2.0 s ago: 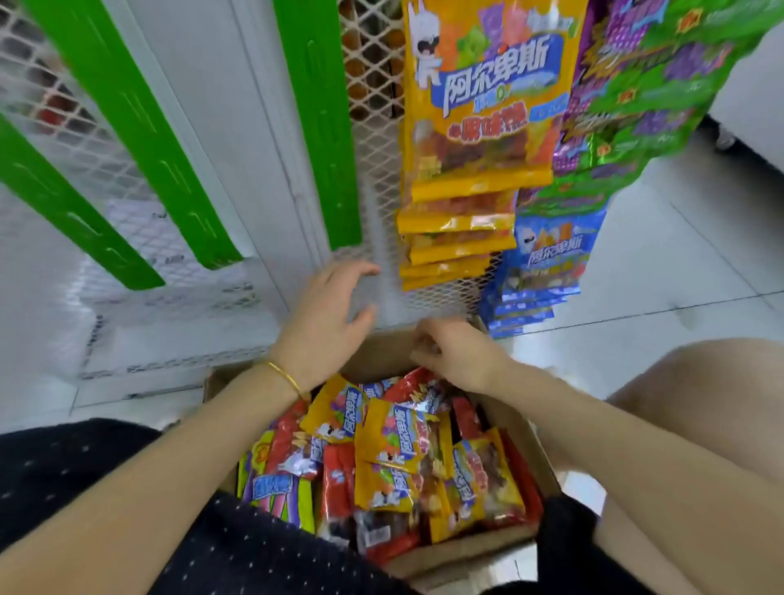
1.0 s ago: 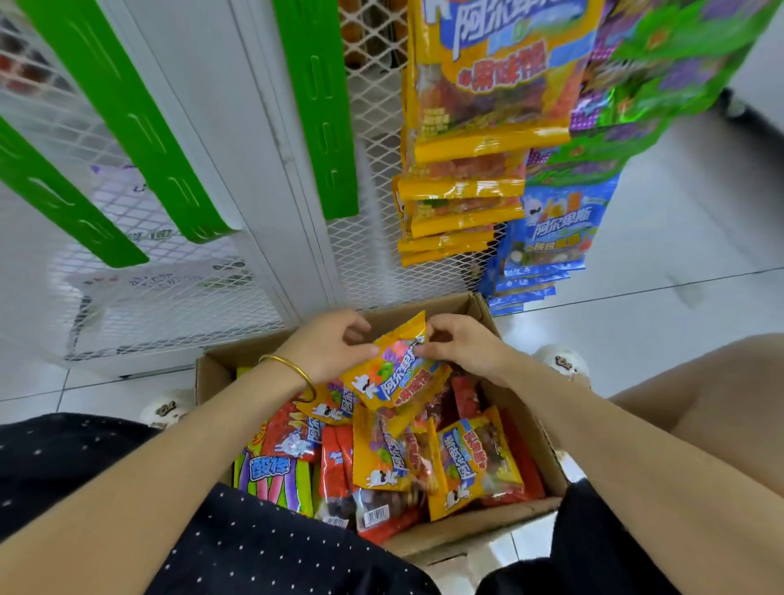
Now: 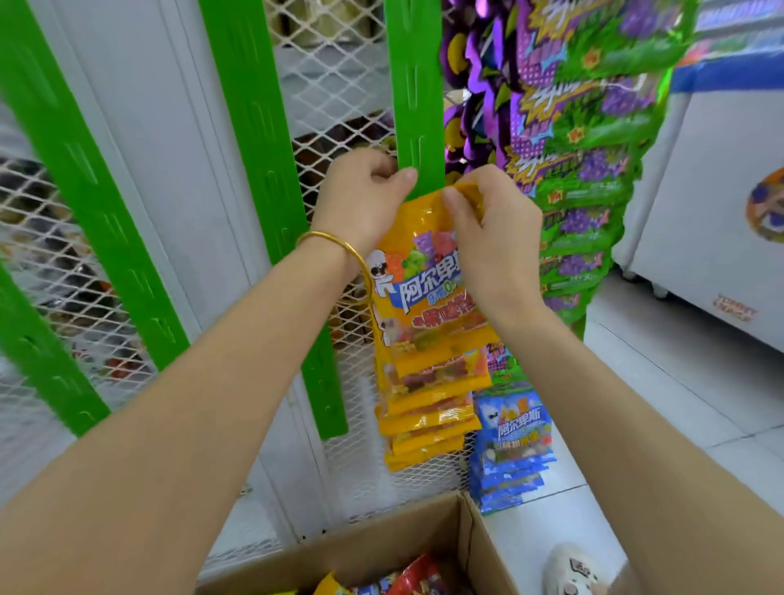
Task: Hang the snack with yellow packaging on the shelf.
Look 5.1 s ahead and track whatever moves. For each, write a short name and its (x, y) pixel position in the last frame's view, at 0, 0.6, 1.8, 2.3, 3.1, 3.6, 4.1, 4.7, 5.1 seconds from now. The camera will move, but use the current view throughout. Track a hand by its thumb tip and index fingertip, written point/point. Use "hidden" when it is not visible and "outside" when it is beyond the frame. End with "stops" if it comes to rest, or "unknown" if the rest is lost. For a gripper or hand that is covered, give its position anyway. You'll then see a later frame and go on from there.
yellow candy bag: (429, 280) (431, 267) (421, 325) stops
yellow candy bag: outside outside outside outside (401, 553) (457, 288) (426, 203) (420, 243) (420, 245)
left hand: (414, 165)/(407, 185) (421, 158)/(413, 185) (345, 498)/(349, 460) (347, 513)/(350, 483) (391, 494)/(391, 499) (400, 130)/(386, 119) (412, 81)/(398, 123) (406, 94)/(387, 145) (380, 161)/(374, 121)
right hand: (449, 186)/(451, 198) (455, 180)/(462, 196) (388, 549)/(388, 531) outside (417, 473)/(416, 477) (467, 200)/(469, 199) (444, 97)/(454, 99) (441, 145)/(451, 149) (459, 193)/(480, 151)

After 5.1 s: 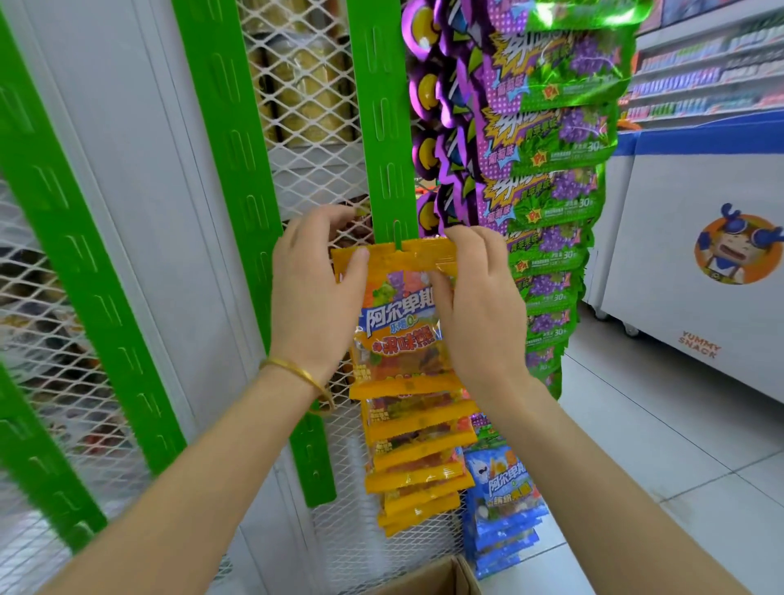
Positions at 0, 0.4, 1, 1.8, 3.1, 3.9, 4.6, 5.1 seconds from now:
yellow candy bag: (402, 319) (403, 356) stops
yellow candy bag: outside outside outside outside (423, 243) (392, 235) (395, 259) (401, 291)
left hand: (362, 244)/(357, 210) (370, 552)/(375, 530) outside outside (376, 131)/(371, 140) (379, 124)/(365, 166) (357, 199)/(349, 157) (356, 524)/(361, 500)
right hand: (435, 268)/(451, 232) (390, 543)/(392, 517) outside outside (445, 177)/(444, 172) (417, 152)/(428, 161) (417, 215)/(448, 170) (390, 518)/(392, 497)

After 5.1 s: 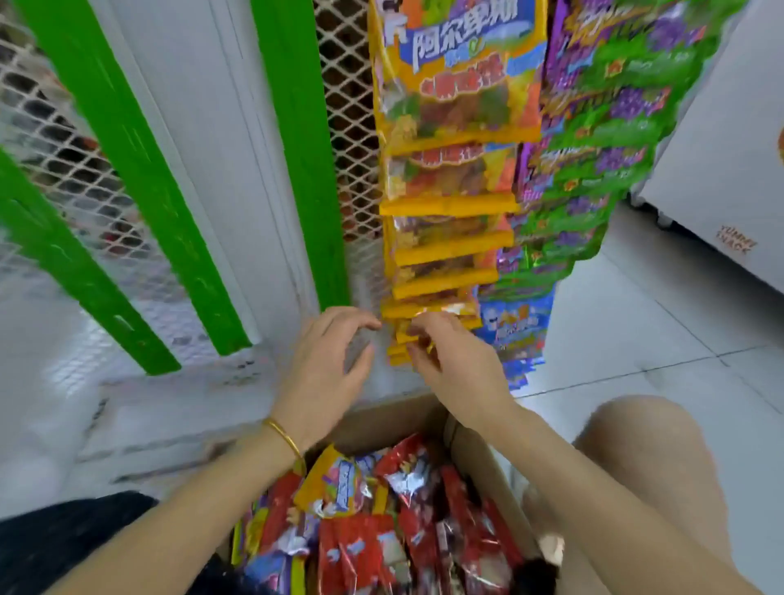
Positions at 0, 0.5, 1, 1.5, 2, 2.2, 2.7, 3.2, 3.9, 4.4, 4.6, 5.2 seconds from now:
yellow candy bag: (336, 483) (331, 487) (336, 480) (392, 413) (524, 173) outside outside outside outside outside outside outside
left hand: (377, 341)/(382, 323) (304, 422)/(310, 405) (301, 432)/(299, 412) (374, 384)/(379, 389) (454, 58)/(462, 63) outside outside outside outside outside outside outside
right hand: (407, 342)/(410, 327) (341, 486)/(351, 458) (344, 463)/(353, 456) (394, 394)/(392, 385) (511, 136)/(547, 157) outside outside outside outside outside outside outside

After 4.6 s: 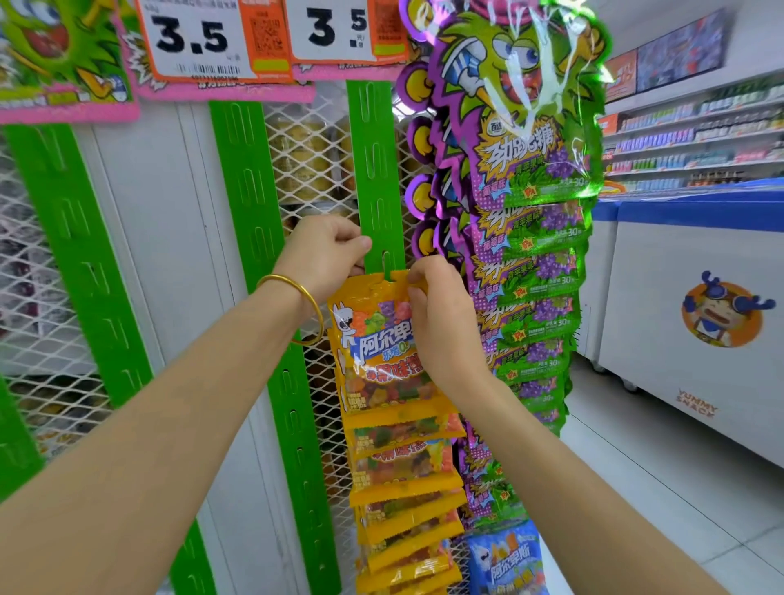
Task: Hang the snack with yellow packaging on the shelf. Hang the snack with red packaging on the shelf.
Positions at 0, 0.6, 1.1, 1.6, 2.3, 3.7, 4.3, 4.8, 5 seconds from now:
yellow candy bag: (386, 346) (402, 341) (402, 341) hidden hidden hidden hidden hidden hidden
left hand: (366, 237)/(373, 249) (342, 316)/(335, 290) outside/(349, 584) outside outside (305, 567)/(302, 562) (318, 581)/(308, 592) (313, 589)/outside (310, 593)/outside
right hand: (415, 288)/(409, 276) (442, 351)/(455, 327) outside outside outside outside outside outside outside

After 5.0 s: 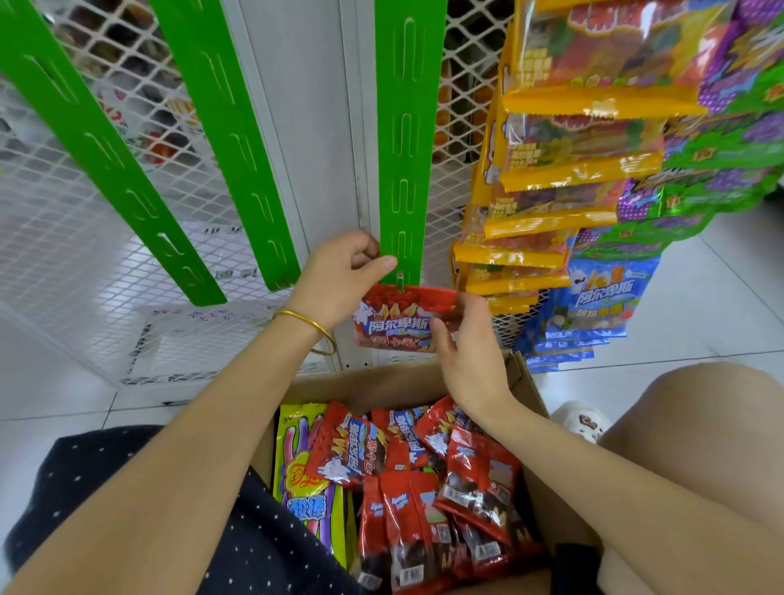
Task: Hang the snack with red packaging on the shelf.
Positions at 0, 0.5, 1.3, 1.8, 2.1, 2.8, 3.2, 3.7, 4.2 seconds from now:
red candy bag: (416, 528) (417, 537) (456, 431) (454, 370) (436, 349) (408, 297) (413, 306) (412, 291) (412, 291)
red candy bag: (372, 534) (372, 534) (372, 534) (372, 534) (372, 534) (372, 534) (372, 534) (372, 534) (392, 534)
left hand: (393, 255)/(378, 269) (392, 255)/(379, 264) (394, 257)/(382, 267) (410, 244)/(393, 269) (414, 222)/(397, 257) (403, 197)/(386, 252) (404, 227)/(398, 256) (359, 288)/(344, 259) (366, 326)/(364, 316)
right hand: (435, 314)/(448, 295) (404, 486)/(393, 467) (451, 402)/(431, 352) (457, 333)/(451, 318) (463, 300)/(458, 299) (436, 245)/(422, 236) (439, 274)/(434, 265) (408, 420)/(400, 394) (390, 482)/(385, 475)

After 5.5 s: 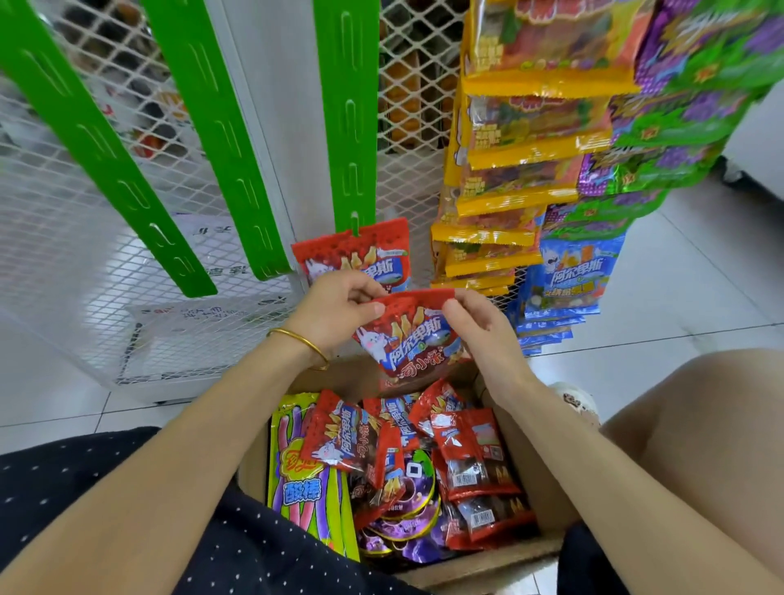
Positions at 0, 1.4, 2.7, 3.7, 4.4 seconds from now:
red candy bag: (413, 334) (382, 208) (373, 219) (368, 227) (371, 230)
left hand: (380, 305)/(386, 295) (382, 133)/(352, 159) (358, 165)/(358, 182) (336, 223)/(311, 163) (330, 210)/(324, 180)
right hand: (435, 299)/(428, 297) (399, 148)/(408, 172) (406, 234)/(422, 206) (415, 298)/(451, 264) (435, 268)/(438, 249)

